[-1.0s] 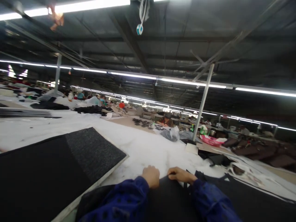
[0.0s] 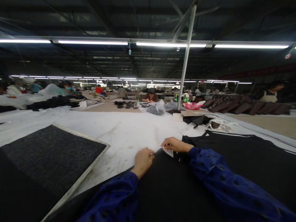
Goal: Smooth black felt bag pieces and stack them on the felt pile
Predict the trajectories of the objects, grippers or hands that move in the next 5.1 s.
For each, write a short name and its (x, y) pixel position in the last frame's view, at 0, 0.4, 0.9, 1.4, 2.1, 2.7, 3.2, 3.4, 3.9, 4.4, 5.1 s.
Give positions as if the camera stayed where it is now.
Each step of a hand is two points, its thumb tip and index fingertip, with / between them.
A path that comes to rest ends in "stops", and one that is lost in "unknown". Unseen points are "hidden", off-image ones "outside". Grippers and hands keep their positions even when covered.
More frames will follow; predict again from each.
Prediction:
black felt bag piece with edge strip: (164, 190) (164, 190) (165, 195) (164, 194) (164, 197) (159, 205) (147, 213) (139, 217) outside (143, 209) (163, 197)
left hand: (153, 156)/(155, 154) (153, 156)/(154, 154) (152, 156)/(157, 157) (151, 157)/(157, 158) (144, 161)/(148, 163) (139, 167)/(144, 168) (120, 180)/(125, 183) (117, 181)/(122, 185) (89, 197)/(98, 197) (85, 199)/(103, 189) (122, 181)/(130, 182)
right hand: (166, 147)/(162, 147) (165, 148)/(161, 149) (162, 149)/(164, 152) (165, 150)/(164, 152) (169, 152)/(160, 153) (164, 159)/(153, 159) (157, 164)/(143, 164) (151, 169)/(135, 168) (144, 174)/(125, 172) (168, 158)/(167, 150) (175, 145)/(164, 143)

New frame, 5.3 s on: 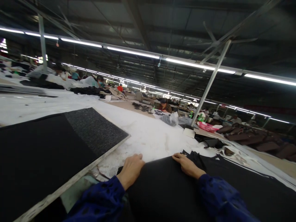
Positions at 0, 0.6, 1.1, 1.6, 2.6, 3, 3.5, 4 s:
black felt bag piece with edge strip: (164, 192) (161, 198) (160, 197) (157, 197) (150, 198) (154, 194) (168, 192) (182, 185)
left hand: (139, 164)/(143, 168) (131, 165)/(134, 169) (126, 168)/(127, 170) (118, 165)/(121, 170) (111, 163)/(116, 165) (113, 164)/(117, 165) (116, 171)/(116, 177) (118, 172)/(115, 177)
right hand: (183, 161)/(173, 157) (163, 166)/(150, 160) (160, 168)/(143, 163) (151, 168)/(132, 164) (138, 167)/(117, 168) (144, 155)/(132, 150) (182, 155)/(177, 153) (193, 140)/(194, 142)

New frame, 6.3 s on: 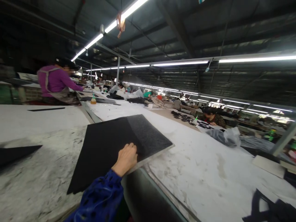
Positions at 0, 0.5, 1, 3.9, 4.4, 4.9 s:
black felt bag piece with edge strip: (104, 151) (104, 149) hidden hidden hidden outside
left hand: (136, 154)/(136, 154) (131, 144)/(133, 147) unknown

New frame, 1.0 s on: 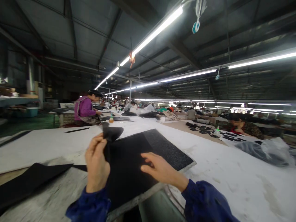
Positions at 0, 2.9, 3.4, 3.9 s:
right hand: (143, 169)/(141, 155) (131, 172)/(131, 168) (131, 172)/(130, 169) (129, 174)/(129, 167)

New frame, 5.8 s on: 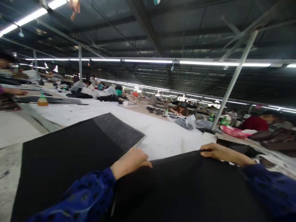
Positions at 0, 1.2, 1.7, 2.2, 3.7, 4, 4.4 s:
black felt bag piece with edge strip: (185, 190) (168, 204) (182, 207) (185, 212) (189, 213) (184, 210) (178, 208)
left hand: (152, 164)/(142, 164) (156, 149)/(153, 149) (182, 161)/(182, 160) (182, 160)/(185, 161) (182, 161)/(185, 164) (172, 161)/(175, 164) (165, 162)/(166, 166)

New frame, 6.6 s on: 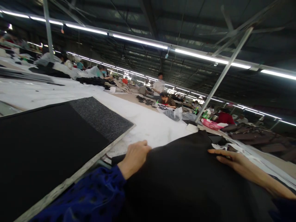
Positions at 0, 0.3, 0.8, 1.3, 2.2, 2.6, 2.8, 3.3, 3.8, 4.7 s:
black felt bag piece with edge strip: (183, 182) (180, 192) (162, 196) (159, 198) (163, 193) (158, 193) (156, 193) (153, 193) (153, 191) (181, 191)
left hand: (145, 150)/(149, 153) (153, 161)/(156, 165) (142, 162)/(143, 166) (140, 164)/(140, 167) (132, 162)/(133, 166) (125, 162)/(126, 167) (125, 162)/(126, 166) (121, 162)/(122, 164) (118, 159)/(121, 163) (124, 164)/(123, 170)
right hand: (215, 160)/(207, 155) (191, 155)/(182, 152) (178, 163)/(164, 156) (173, 166)/(154, 158) (161, 167)/(140, 161) (159, 168)/(139, 162) (154, 169)/(133, 164) (152, 168)/(130, 164) (146, 163)/(124, 163) (209, 158)/(213, 169)

